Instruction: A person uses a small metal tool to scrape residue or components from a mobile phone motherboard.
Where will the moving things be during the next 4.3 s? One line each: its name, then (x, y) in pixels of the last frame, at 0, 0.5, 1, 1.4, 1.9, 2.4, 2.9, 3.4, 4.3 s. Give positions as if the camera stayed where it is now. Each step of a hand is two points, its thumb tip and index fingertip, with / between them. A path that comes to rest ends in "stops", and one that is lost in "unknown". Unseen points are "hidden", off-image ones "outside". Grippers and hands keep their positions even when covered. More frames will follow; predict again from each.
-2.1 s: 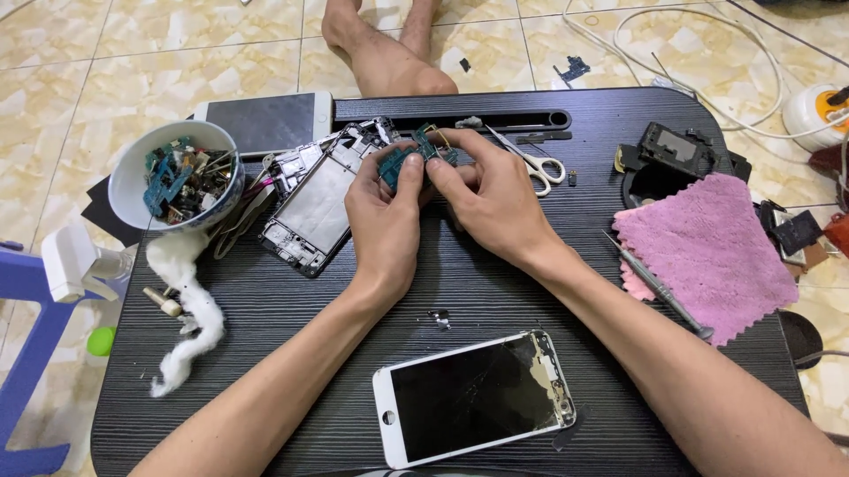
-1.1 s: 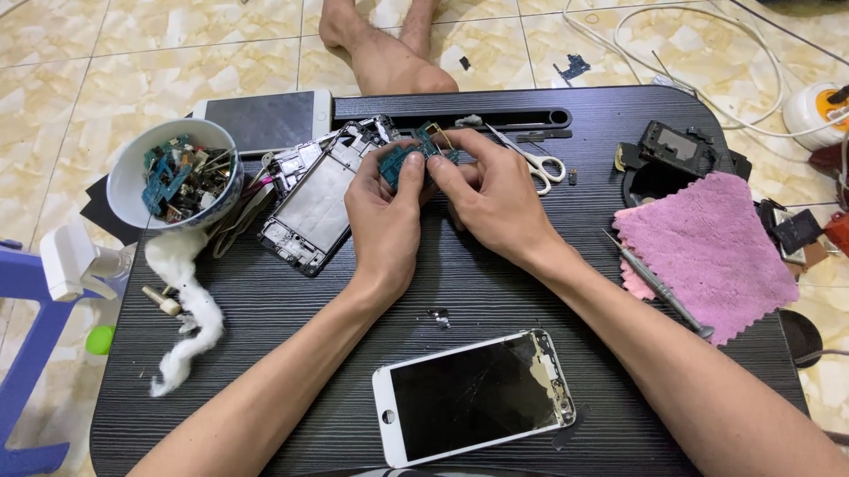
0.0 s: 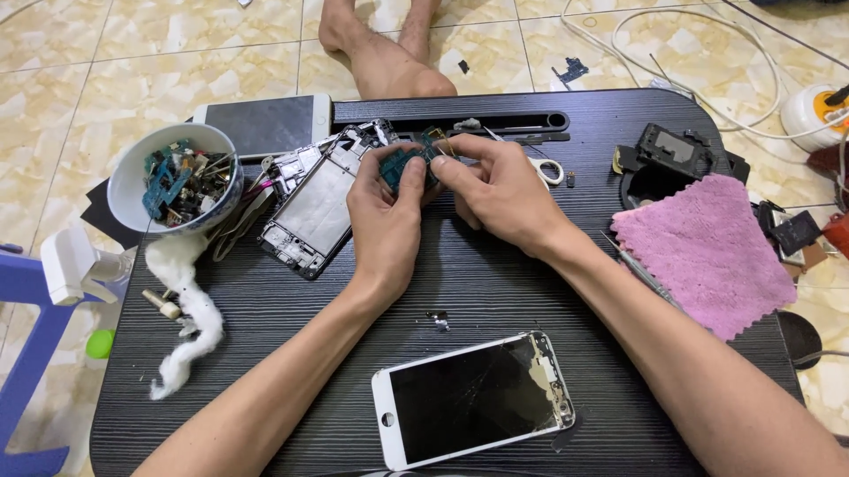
right hand: (441, 164)/(424, 158) (438, 171)/(428, 139) (441, 168)/(433, 127) (442, 166)/(432, 134) (444, 168)/(429, 141) (443, 168)/(425, 148) (432, 168)/(427, 149) (433, 169)/(429, 126) (440, 171)/(424, 145)

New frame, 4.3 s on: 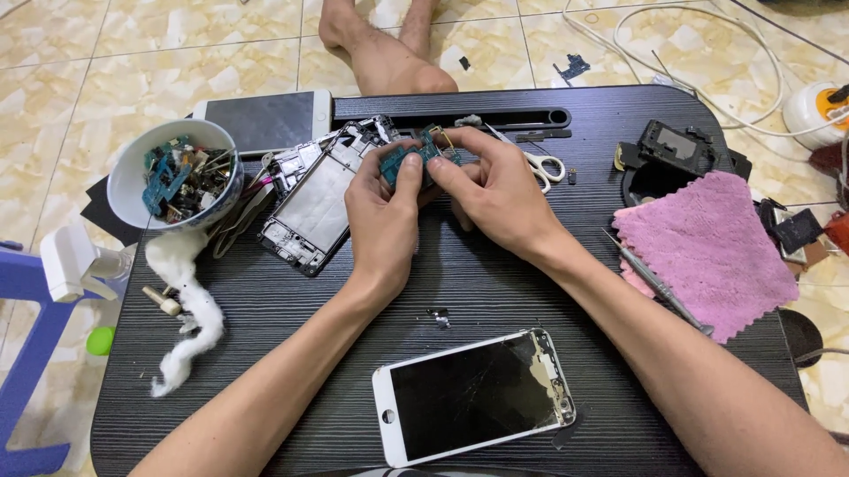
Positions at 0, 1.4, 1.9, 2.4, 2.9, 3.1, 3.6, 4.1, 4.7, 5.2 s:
right hand: (439, 169)/(423, 143) (444, 163)/(427, 138) (439, 166)/(431, 137) (440, 167)/(432, 143) (439, 161)/(428, 141) (439, 162)/(426, 142) (443, 169)/(428, 146) (440, 167)/(427, 142) (432, 167)/(445, 139) (438, 172)/(440, 161)

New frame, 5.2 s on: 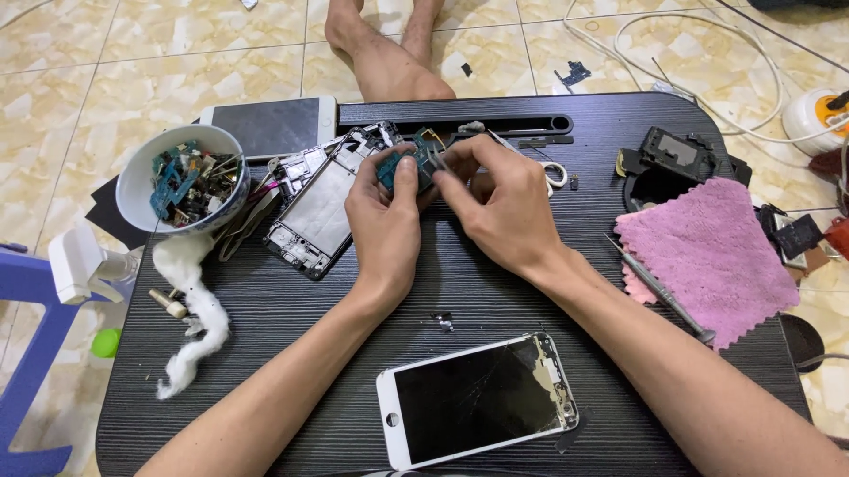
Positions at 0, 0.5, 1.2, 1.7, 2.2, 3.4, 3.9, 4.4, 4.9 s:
teal phone motherboard: (413, 160) (419, 165) (409, 163) (406, 160) (407, 159) (427, 168) (428, 169) stops
small metal scraping tool: (440, 164) (449, 151) (452, 148) (445, 158) (440, 162) (451, 170) (466, 188) (465, 188) (453, 169)
left hand: (402, 163)/(406, 147) (407, 158)/(405, 147) (410, 161)/(394, 143) (408, 154)/(397, 139) (410, 151)/(382, 130) (423, 163)/(408, 153) (430, 163)/(401, 137) (430, 166)/(407, 141) (431, 168)/(412, 146)
right hand: (440, 173)/(442, 162) (457, 152)/(441, 129) (464, 158)/(452, 149) (458, 163)/(449, 154) (448, 169)/(437, 148) (458, 164)/(445, 141) (465, 168)/(450, 131) (461, 165)/(448, 136) (459, 169)/(445, 140)

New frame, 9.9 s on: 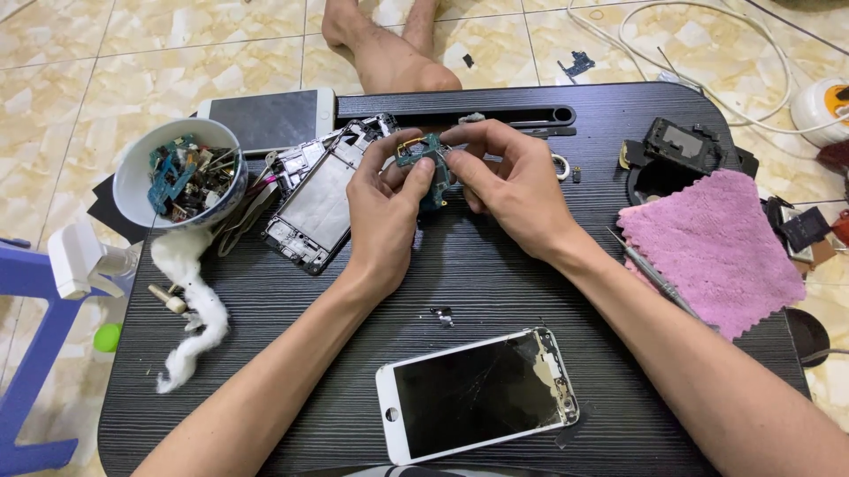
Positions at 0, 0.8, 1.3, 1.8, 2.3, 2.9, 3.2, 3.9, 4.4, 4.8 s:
teal phone motherboard: (430, 167) (427, 165) (423, 162) (419, 163) (409, 159) stops
left hand: (422, 162)/(412, 131) (432, 162)/(411, 134) (425, 156)/(406, 128) (423, 156)/(391, 118) (415, 156)/(390, 131) (411, 150)/(391, 126) (410, 152)/(393, 130) (406, 151)/(395, 130) (418, 155)/(405, 134) (408, 150)/(393, 129)

